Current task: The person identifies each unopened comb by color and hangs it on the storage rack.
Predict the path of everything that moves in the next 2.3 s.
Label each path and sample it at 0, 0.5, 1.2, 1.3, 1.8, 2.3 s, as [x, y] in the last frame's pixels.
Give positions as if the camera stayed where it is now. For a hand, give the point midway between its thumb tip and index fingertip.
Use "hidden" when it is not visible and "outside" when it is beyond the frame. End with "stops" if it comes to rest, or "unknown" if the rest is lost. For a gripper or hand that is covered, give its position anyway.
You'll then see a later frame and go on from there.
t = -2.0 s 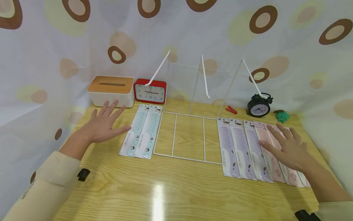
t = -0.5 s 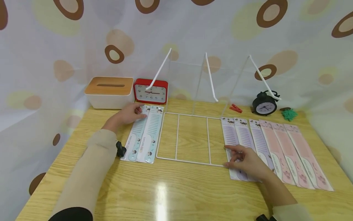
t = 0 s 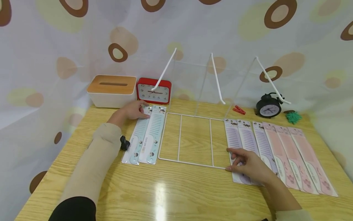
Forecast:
packaged light blue comb: [137, 135] [129, 149] [145, 128] [148, 127] [157, 122] [172, 91]
left hand: [154, 111] [139, 115] [145, 99] [150, 95] [160, 85] [173, 63]

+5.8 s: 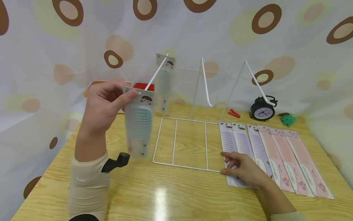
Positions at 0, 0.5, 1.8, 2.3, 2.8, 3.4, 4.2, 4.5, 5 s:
packaged light blue comb: [139, 123] [154, 109] [157, 98] stops
packaged purple comb: [229, 149] [229, 149] [229, 149] [229, 149] [231, 153] [233, 153] [211, 157] [203, 144] [196, 123]
left hand: [142, 94] [150, 90] [164, 146] [162, 150] stops
right hand: [223, 160] [223, 160] [225, 149] [228, 134] [228, 130] [234, 119] [232, 121] [225, 102] [217, 89]

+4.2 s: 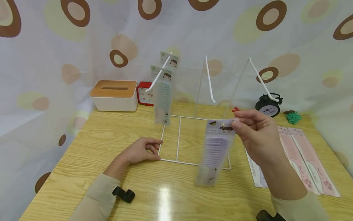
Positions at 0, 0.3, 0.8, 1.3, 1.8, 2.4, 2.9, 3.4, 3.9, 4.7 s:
packaged purple comb: [215, 152] [207, 140] [199, 120] [195, 90] [199, 90] stops
packaged purple comb: [253, 165] [253, 165] [253, 165] [253, 165] [253, 165] [253, 165] [254, 152] [253, 153] [247, 150] [209, 128]
right hand: [236, 118] [229, 100] [221, 86] [217, 69] [222, 78] [237, 109] [241, 126] [242, 120] [252, 111] [222, 98]

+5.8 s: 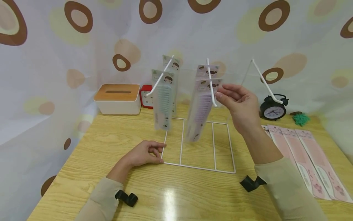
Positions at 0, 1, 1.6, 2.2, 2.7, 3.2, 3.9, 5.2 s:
packaged purple comb: [266, 130] [266, 130] [275, 161] [257, 161] [228, 147] [213, 138] [203, 122] [203, 121]
right hand: [222, 92] [257, 119] [254, 126] [253, 117] [238, 119] [216, 96] [218, 88] [259, 121]

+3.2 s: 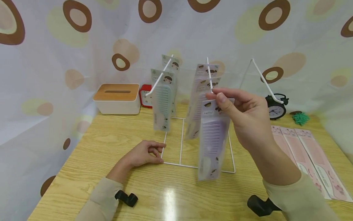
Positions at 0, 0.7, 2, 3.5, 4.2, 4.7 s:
packaged purple comb: [213, 139] [202, 122] stops
packaged pink comb: [282, 145] [282, 145] [282, 145] [276, 164] [268, 131] [259, 126]
right hand: [215, 95] [218, 88] [258, 121] [270, 120] [295, 97] [281, 93]

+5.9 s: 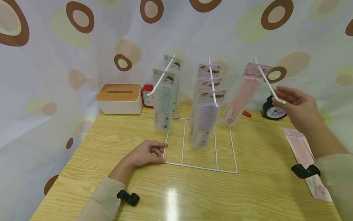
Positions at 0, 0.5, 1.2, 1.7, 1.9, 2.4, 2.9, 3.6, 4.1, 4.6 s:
packaged pink comb: [304, 158] [304, 158] [303, 163] [297, 168] [296, 169] [292, 160] [274, 128] [262, 129] [257, 111] [250, 110]
right hand: [275, 95] [285, 125] [280, 136] [277, 136] [278, 134] [295, 114] [301, 101] [286, 95] [283, 86] [294, 103]

